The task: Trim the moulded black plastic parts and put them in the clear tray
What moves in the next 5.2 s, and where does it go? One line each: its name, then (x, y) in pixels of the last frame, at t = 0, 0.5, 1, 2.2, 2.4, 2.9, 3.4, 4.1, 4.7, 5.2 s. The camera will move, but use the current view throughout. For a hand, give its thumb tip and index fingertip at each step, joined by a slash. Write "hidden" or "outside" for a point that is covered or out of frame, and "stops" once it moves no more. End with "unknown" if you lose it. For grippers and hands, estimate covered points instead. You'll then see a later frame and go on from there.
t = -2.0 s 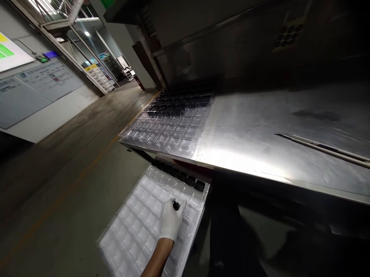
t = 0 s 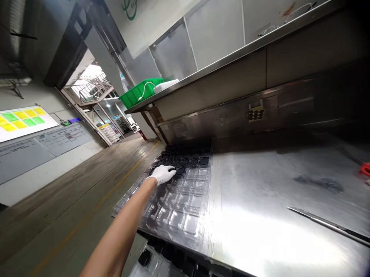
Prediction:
moulded black plastic part: (172, 170) (173, 167) (210, 206) outside outside outside outside outside outside outside
left hand: (176, 171)/(173, 169) (176, 164)/(172, 166) (202, 200)/(211, 200) outside outside outside outside outside outside outside

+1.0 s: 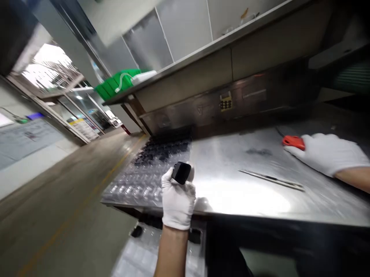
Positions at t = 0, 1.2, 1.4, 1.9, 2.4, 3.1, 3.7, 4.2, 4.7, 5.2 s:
moulded black plastic part: (181, 172) (255, 256) (254, 256) (254, 253) (254, 252) (257, 256) (263, 263) stops
left hand: (175, 169)/(182, 169) (266, 249)/(253, 234) (258, 244)/(252, 235) (271, 253)/(256, 233) (270, 250)/(255, 233) (277, 260)/(256, 236) (261, 260)/(257, 240) (272, 271)/(258, 239) (271, 260)/(262, 242) (258, 255)/(255, 238)

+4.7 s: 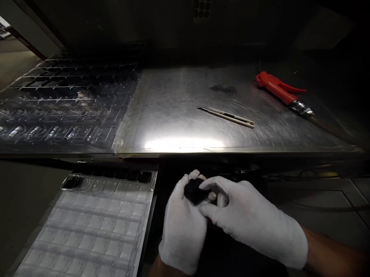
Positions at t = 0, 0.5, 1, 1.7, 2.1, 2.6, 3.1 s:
moulded black plastic part: (196, 191) (195, 191) (192, 192) (195, 195) (191, 197) (180, 196) (186, 200)
left hand: (203, 188)/(198, 176) (193, 187)/(193, 174) (181, 182)/(189, 175) (203, 192)/(194, 175) (198, 191)/(192, 176) (187, 190)/(177, 173) (194, 197)/(177, 174)
right hand: (203, 204)/(196, 195) (205, 200)/(198, 206) (199, 195)/(195, 208) (232, 145)/(231, 136) (223, 117)/(228, 117) unknown

